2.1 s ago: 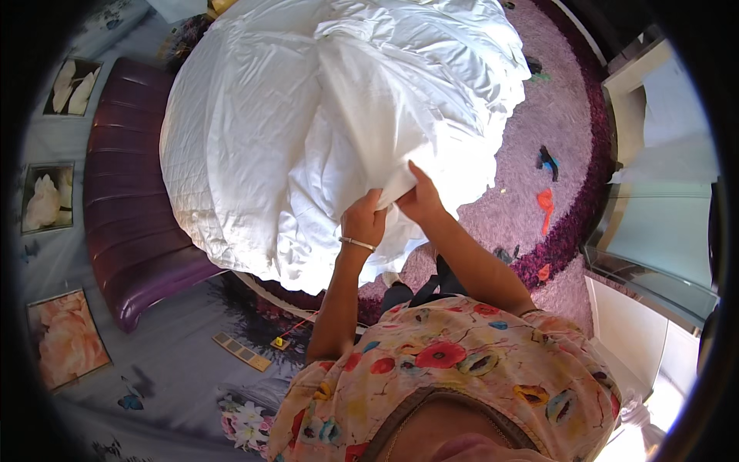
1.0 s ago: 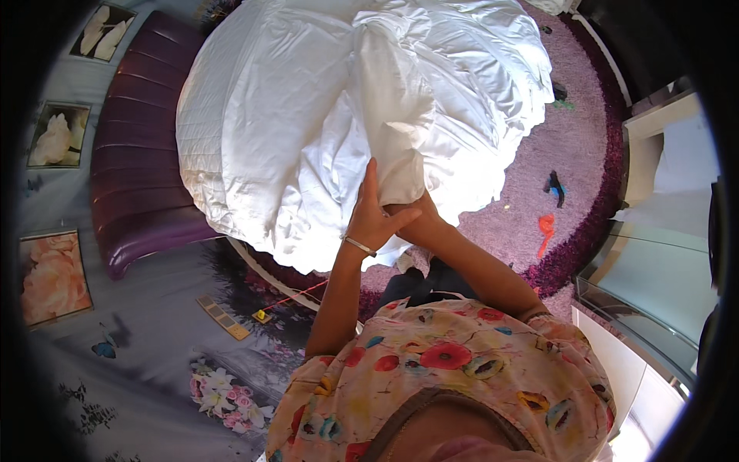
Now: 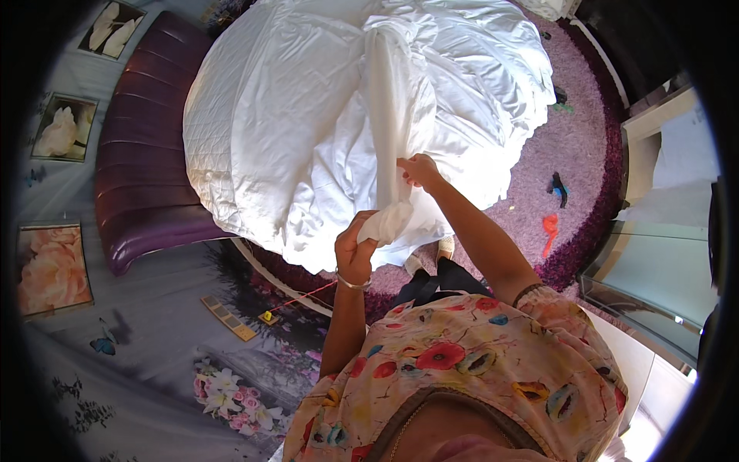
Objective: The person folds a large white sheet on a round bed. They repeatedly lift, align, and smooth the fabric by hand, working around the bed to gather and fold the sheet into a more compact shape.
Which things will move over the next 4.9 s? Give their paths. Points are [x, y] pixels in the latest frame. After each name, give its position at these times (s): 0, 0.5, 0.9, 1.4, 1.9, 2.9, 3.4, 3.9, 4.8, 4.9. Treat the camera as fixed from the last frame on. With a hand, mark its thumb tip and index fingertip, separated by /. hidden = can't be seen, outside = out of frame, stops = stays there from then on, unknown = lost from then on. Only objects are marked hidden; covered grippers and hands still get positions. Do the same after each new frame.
large white sheet: [395, 110] [396, 123] [404, 111] [395, 100] [388, 106] [394, 98] [391, 96] [390, 91] [402, 94] [403, 90]
left hand: [375, 236]/[382, 221] [331, 234]/[338, 219] [328, 202]/[333, 194] [389, 210]/[383, 196] [365, 219]/[362, 220] [375, 186]/[371, 173] [385, 168]/[384, 171] [377, 168]/[370, 180] [363, 157]/[360, 146] [389, 150]/[384, 145]
right hand: [395, 163]/[404, 171] [432, 136]/[426, 134] [437, 129]/[426, 132] [380, 192]/[398, 199] [381, 146]/[385, 160] [392, 185]/[394, 181] [390, 193]/[390, 188] [402, 132]/[390, 124] [386, 182]/[379, 179] [380, 183]/[373, 180]

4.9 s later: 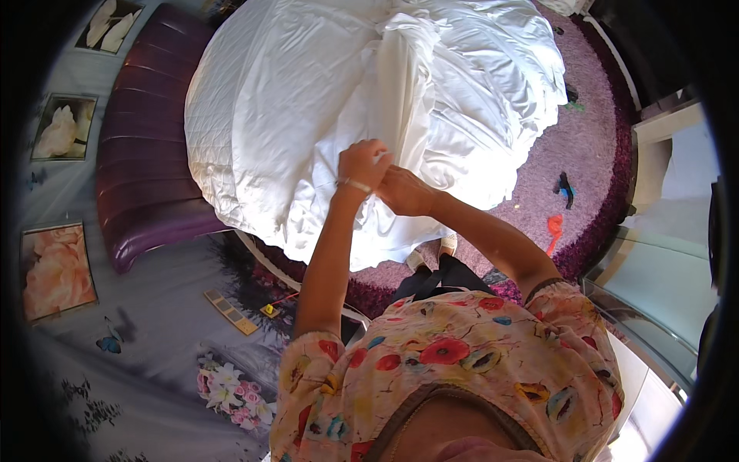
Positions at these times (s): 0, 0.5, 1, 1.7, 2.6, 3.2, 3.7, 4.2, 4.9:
large white sheet: [403, 92] [405, 89] [408, 88] [400, 108] [378, 111] [394, 116] [372, 134] [380, 145] [369, 141]
left hand: [388, 156]/[383, 151] [398, 152]/[394, 151] [386, 160]/[384, 165] [373, 211]/[369, 212] [329, 181]/[315, 169] [329, 164]/[329, 151] [243, 196]/[248, 193] [261, 201]/[263, 200] [265, 202]/[255, 200]
right hand: [378, 191]/[370, 188] [382, 205]/[375, 201] [409, 131]/[398, 120] [420, 118]/[414, 114] [384, 142]/[388, 134] [408, 136]/[406, 128] [440, 135]/[442, 127] [416, 219]/[421, 202] [368, 191]/[374, 188]

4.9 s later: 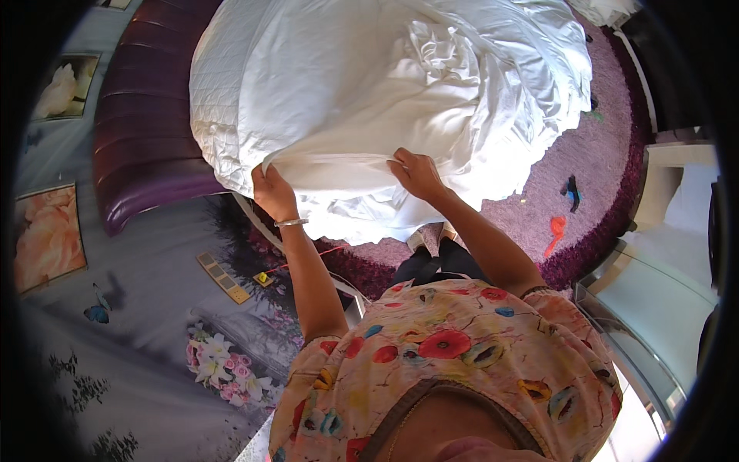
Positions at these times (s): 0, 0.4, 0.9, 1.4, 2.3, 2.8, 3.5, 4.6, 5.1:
large white sheet: [398, 115] [417, 112] [418, 111] [420, 109] [403, 124] [400, 134] [391, 156] [435, 132] [427, 131]
left hand: [277, 166]/[266, 163] [387, 174]/[385, 168] [263, 164]/[260, 156] [404, 178]/[404, 170] [284, 172]/[284, 169] [398, 217]/[394, 209] [372, 242]/[374, 227] [313, 232]/[306, 208] [201, 265]/[210, 260]
right hand: [390, 167]/[396, 165] [396, 174]/[398, 168] [442, 167]/[449, 157] [417, 181]/[422, 170] [444, 204]/[444, 197] [411, 215]/[414, 208] [378, 248]/[368, 232] [423, 186]/[422, 167] [492, 113]/[485, 102]

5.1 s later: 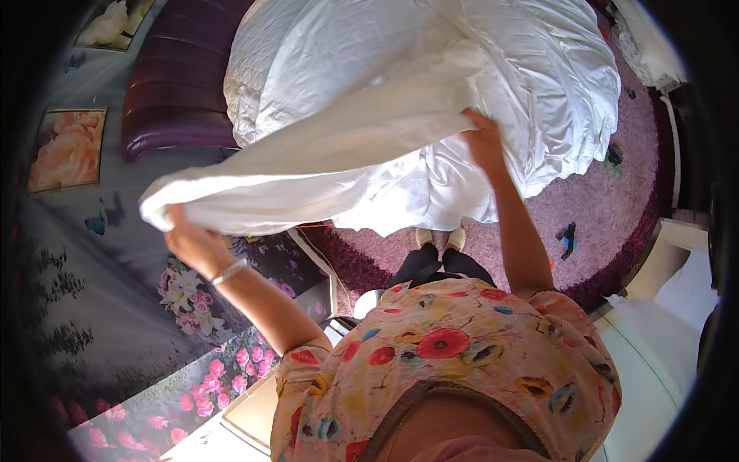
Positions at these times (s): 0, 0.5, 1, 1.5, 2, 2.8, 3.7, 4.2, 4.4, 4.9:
large white sheet: [369, 133] [396, 115] [399, 124] [371, 129] [397, 127] [419, 116] [379, 118] [373, 127] [376, 130] [383, 136]
left hand: [174, 203]/[183, 201] [386, 172]/[374, 137] [337, 152]/[337, 150] [208, 166]/[213, 160] [320, 140]/[314, 149] [407, 149]/[391, 154] [312, 151]/[286, 176] [315, 146]/[298, 168] unknown
right hand: [456, 128]/[451, 117] [412, 152]/[414, 144] [431, 149]/[432, 141] [474, 123]/[472, 110] [457, 130]/[460, 139] [453, 127]/[457, 116] [450, 55]/[446, 46] [401, 152]/[401, 142] [399, 144]/[400, 131] [484, 79]/[485, 82]

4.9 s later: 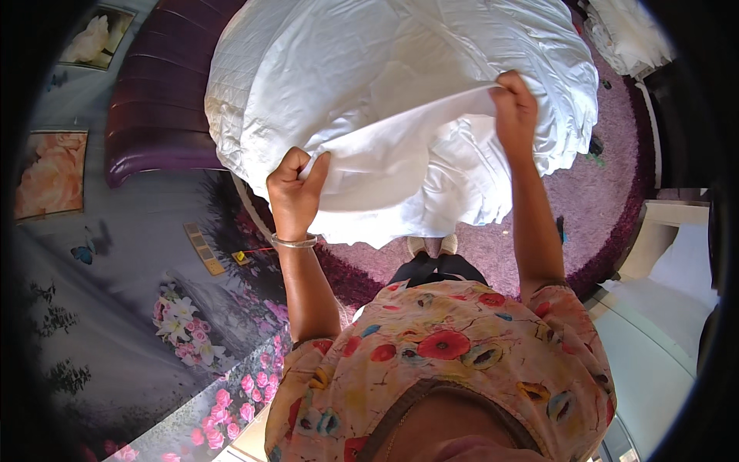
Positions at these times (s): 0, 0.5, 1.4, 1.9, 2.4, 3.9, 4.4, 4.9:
large white sheet: [398, 144] [413, 139] [434, 133] [426, 134] [413, 142] [390, 142] [386, 141] [399, 142]
left hand: [323, 154]/[305, 177] [370, 167]/[355, 145] [392, 144]/[393, 138] [351, 147]/[350, 142] [346, 158]/[346, 156] [334, 174]/[334, 182] [325, 181]/[324, 186] [327, 161]/[324, 166]
right hand: [491, 87]/[493, 89] [409, 156]/[413, 153] [444, 157]/[447, 154] [482, 93]/[485, 93] [414, 203]/[426, 185] [413, 154]/[409, 141] [441, 128]/[450, 132] [459, 139]/[464, 147]

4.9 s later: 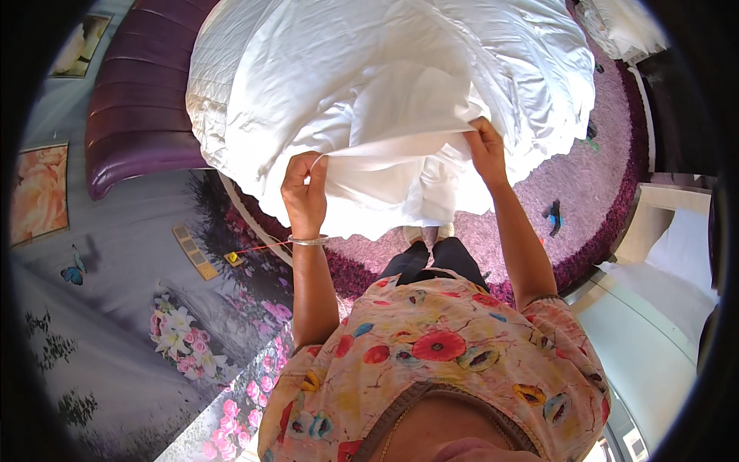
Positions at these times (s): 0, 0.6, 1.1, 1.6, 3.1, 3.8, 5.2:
large white sheet: [402, 136] [400, 141] [394, 146] [406, 139] [414, 144] [410, 137] [424, 135]
left hand: [324, 161]/[321, 165] [307, 160]/[309, 159] [273, 156]/[279, 163] [403, 183]/[388, 155] [352, 161]/[335, 171] [362, 154]/[344, 164] [433, 176]/[436, 169]
right hand: [463, 131]/[469, 139] [492, 130]/[491, 121] [477, 150]/[480, 145] [458, 182]/[460, 172] [431, 206]/[435, 197] [438, 186]/[443, 172] [447, 193]/[450, 188]

